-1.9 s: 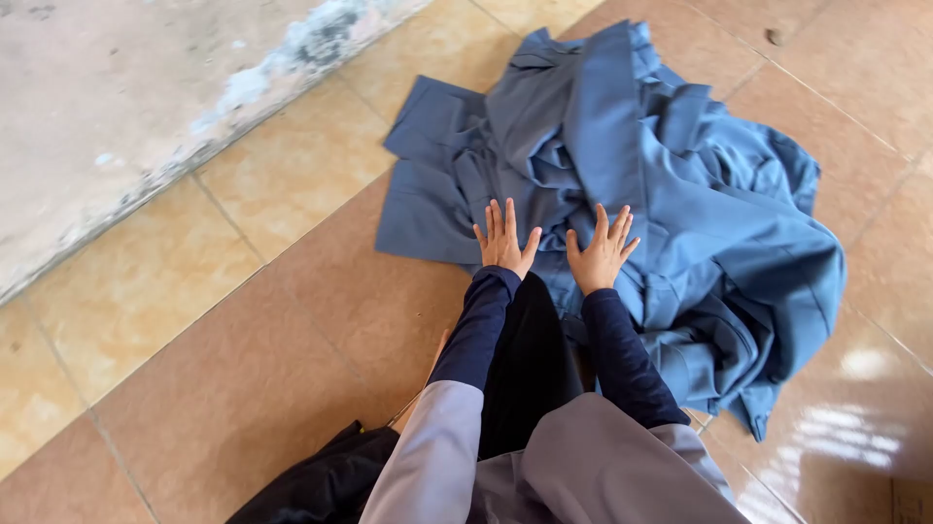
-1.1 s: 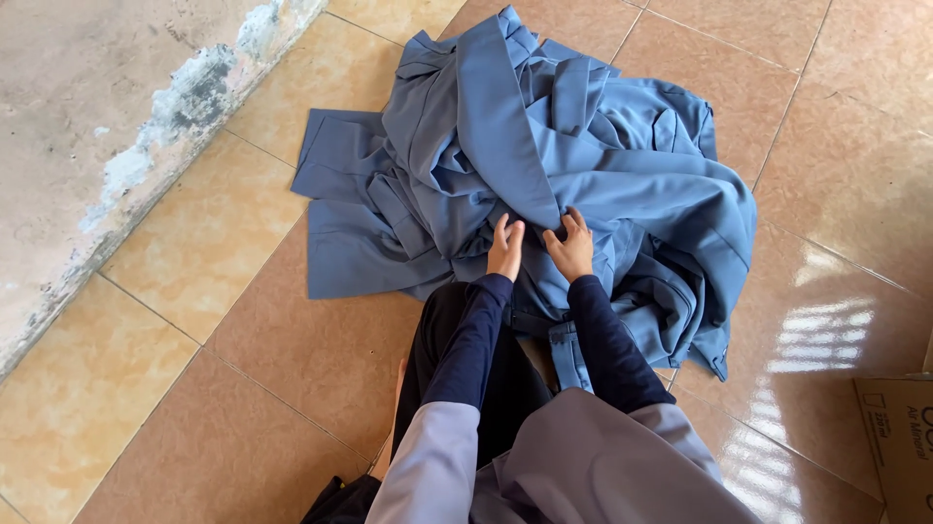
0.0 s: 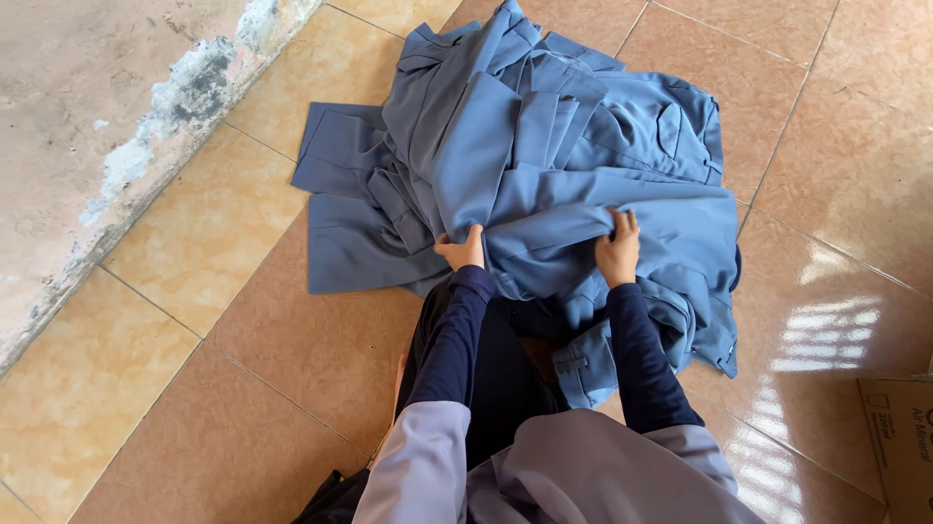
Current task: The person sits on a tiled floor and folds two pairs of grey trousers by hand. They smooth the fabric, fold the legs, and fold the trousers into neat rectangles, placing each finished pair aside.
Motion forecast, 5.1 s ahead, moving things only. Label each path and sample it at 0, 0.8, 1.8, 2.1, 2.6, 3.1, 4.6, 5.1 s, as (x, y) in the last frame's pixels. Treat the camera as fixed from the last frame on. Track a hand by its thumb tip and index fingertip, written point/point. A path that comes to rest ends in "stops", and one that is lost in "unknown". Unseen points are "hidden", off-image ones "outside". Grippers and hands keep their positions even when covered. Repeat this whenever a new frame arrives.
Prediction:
blue-grey trousers: (554, 215) (511, 201) (492, 202) (408, 228) (208, 382) (235, 399) (234, 424) (225, 433)
left hand: (477, 227)/(445, 231) (543, 265)/(505, 215) (457, 253)/(448, 255) (372, 287)/(357, 270) (204, 444)/(198, 415) (292, 429)/(262, 443) (195, 433)/(224, 438) (199, 459)/(207, 443)
right hand: (608, 236)/(609, 208) (525, 274)/(537, 198) (547, 230)/(583, 205) (470, 251)/(493, 211) (304, 362)/(287, 314) (359, 376)/(344, 343) (357, 357)/(376, 319) (344, 371)/(355, 358)

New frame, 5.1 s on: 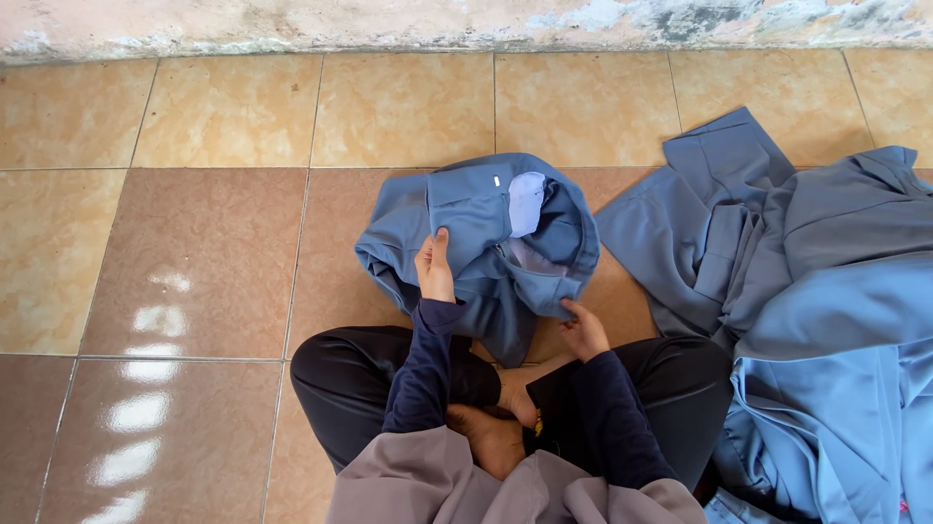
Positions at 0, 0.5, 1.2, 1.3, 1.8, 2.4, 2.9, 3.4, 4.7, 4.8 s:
blue-grey trousers: (478, 245) (503, 243) (463, 250) (460, 236) (496, 219) (543, 200) (495, 242) (499, 251) (474, 241) (467, 241)
left hand: (442, 237)/(452, 234) (478, 241)/(479, 220) (492, 223)/(484, 203) (509, 207)/(500, 184) (546, 214)/(550, 185) (425, 183)/(397, 154) (320, 270)/(316, 270) (384, 241)/(381, 247) (304, 283)/(281, 295) (310, 287)/(282, 306)
right hand: (558, 298)/(565, 297) (625, 199)/(627, 213) (504, 300)/(524, 278) (491, 311)/(507, 291) (512, 292)/(532, 269) (652, 215)/(669, 199) (578, 296)/(577, 292) (576, 297)/(575, 289) (589, 307)/(594, 299) (586, 305)/(591, 296)

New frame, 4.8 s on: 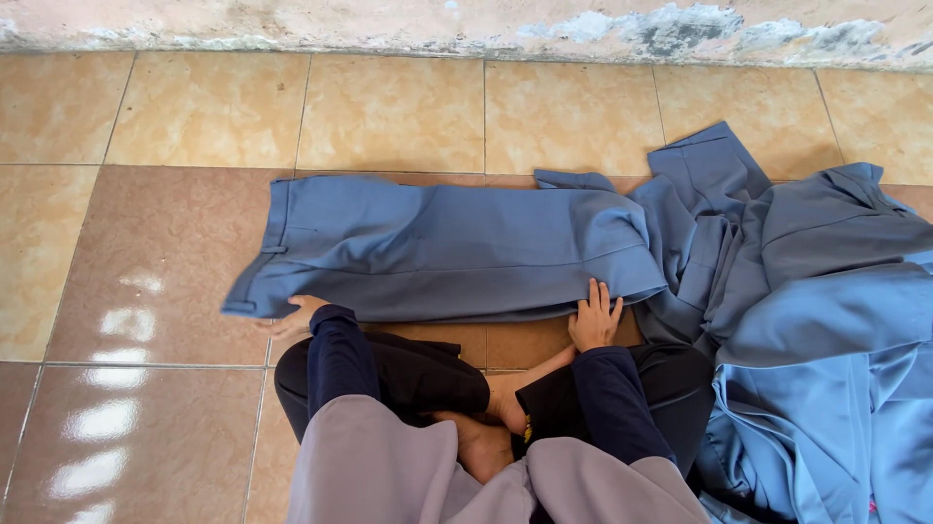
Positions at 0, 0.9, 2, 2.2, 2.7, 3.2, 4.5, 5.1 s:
blue-grey trousers: (459, 247) (447, 246) (403, 244) (388, 243) (379, 250) (380, 247) (383, 255) (383, 258)
left hand: (297, 292)/(268, 311) (393, 268)/(390, 265) (386, 318)/(375, 278) (386, 316)/(374, 278) (386, 310)/(375, 279) (386, 310)/(374, 279) (347, 286)/(328, 275) (377, 306)/(361, 271)
right hand: (576, 313)/(581, 304) (563, 312)/(567, 306) (545, 232)/(566, 210) (467, 212)/(474, 174) (504, 263)/(510, 253) (501, 277)/(516, 273) (546, 317)/(559, 319) (552, 280)/(565, 268)

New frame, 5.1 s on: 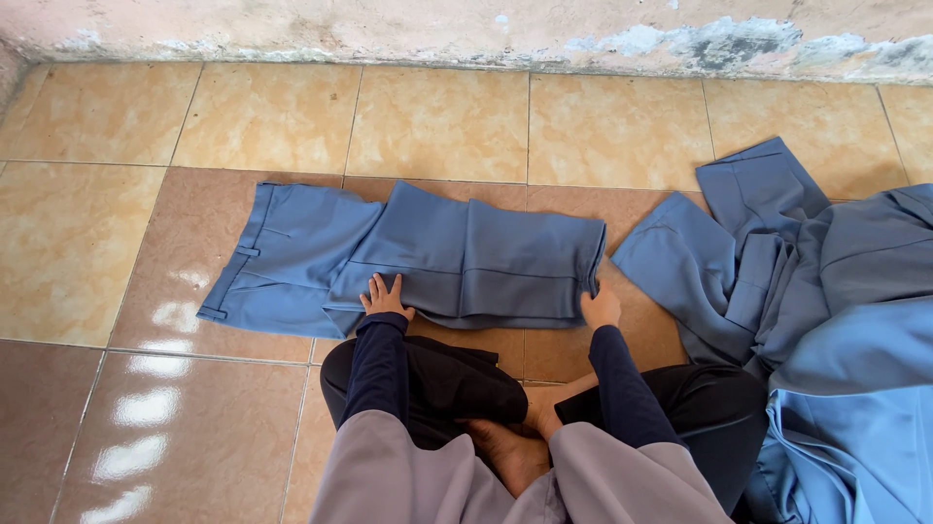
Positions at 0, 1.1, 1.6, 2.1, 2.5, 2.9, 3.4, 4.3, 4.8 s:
blue-grey trousers: (420, 262) (464, 268) (459, 269) (467, 271) (479, 270) (458, 271) (416, 270) (391, 265) (412, 265)
left hand: (412, 308)/(398, 274) (478, 334)/(485, 326) (486, 328)/(482, 324) (485, 347)/(482, 337) (493, 345)/(495, 335) (490, 315)/(483, 305) (486, 314)/(482, 311) (404, 300)/(384, 284) (434, 303)/(413, 281)
right hand: (587, 291)/(601, 279) (724, 290)/(736, 292) (678, 292)/(689, 291) (720, 297)/(732, 299) (750, 301)/(748, 300) (649, 295)/(661, 288) (493, 337)/(486, 329) (534, 321)/(539, 308) (569, 313)/(564, 293)

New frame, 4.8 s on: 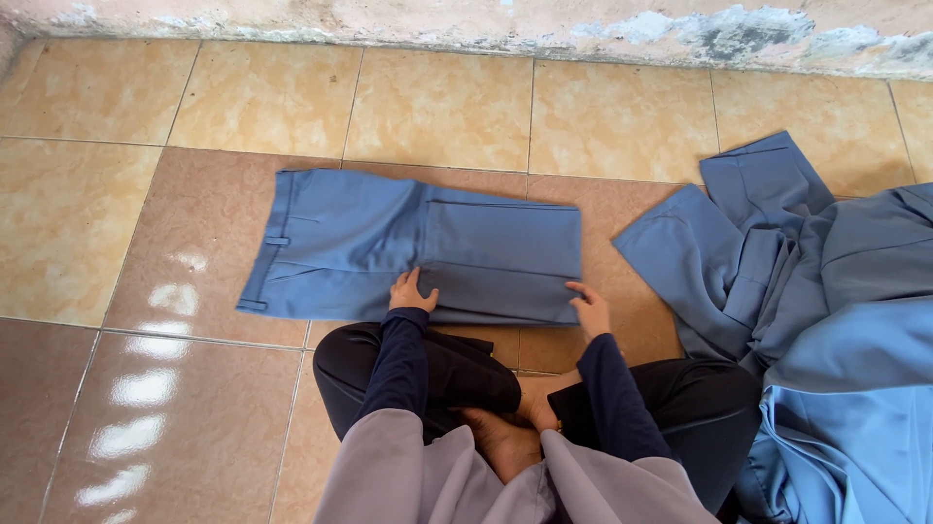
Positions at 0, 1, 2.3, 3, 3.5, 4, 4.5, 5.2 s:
blue-grey trousers: (415, 250) (548, 267) (547, 265) (507, 262) (500, 258) (485, 257) (491, 260) (510, 255)
left hand: (436, 290)/(416, 267) (410, 264)/(397, 261) (484, 312)/(474, 273) (477, 280)/(477, 278) (455, 275)/(450, 269) (424, 281)/(389, 268) (494, 342)/(497, 299) (482, 305)/(468, 282)
right hand: (573, 303)/(568, 283) (677, 306)/(672, 281) (656, 293)/(669, 263) (484, 308)/(482, 295) (503, 313)/(503, 294) (545, 300)/(550, 275) (542, 314)/(560, 298) (572, 319)/(564, 289)

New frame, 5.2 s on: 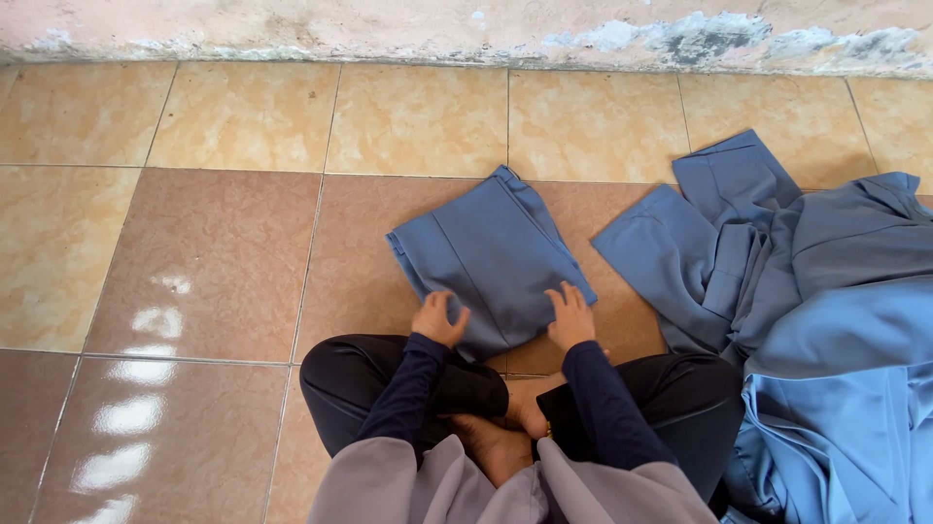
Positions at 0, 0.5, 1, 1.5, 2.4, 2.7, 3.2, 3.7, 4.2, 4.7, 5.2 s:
blue-grey trousers: (491, 262) (499, 254) (509, 258) (509, 259) (511, 263) (511, 263) (512, 262) (518, 258) (635, 203) (551, 264) (547, 266)
left hand: (466, 312)/(451, 291) (462, 331)/(461, 292) (451, 298)/(434, 295) (454, 295)/(433, 294) (458, 303)/(442, 305) (458, 300)/(441, 303) (456, 304)/(435, 293) (470, 311)/(457, 288) (466, 300)/(456, 294) (469, 302)/(462, 301) (480, 315)/(470, 311)
right hand: (555, 322)/(546, 293) (549, 322)/(553, 305) (559, 315)/(576, 304) (555, 308)/(567, 297) (556, 305)/(566, 299) (560, 305)/(571, 300) (570, 294)/(596, 297) (562, 265)/(584, 267) (572, 231)/(581, 219) (476, 320)/(470, 296) (614, 310)/(632, 303)

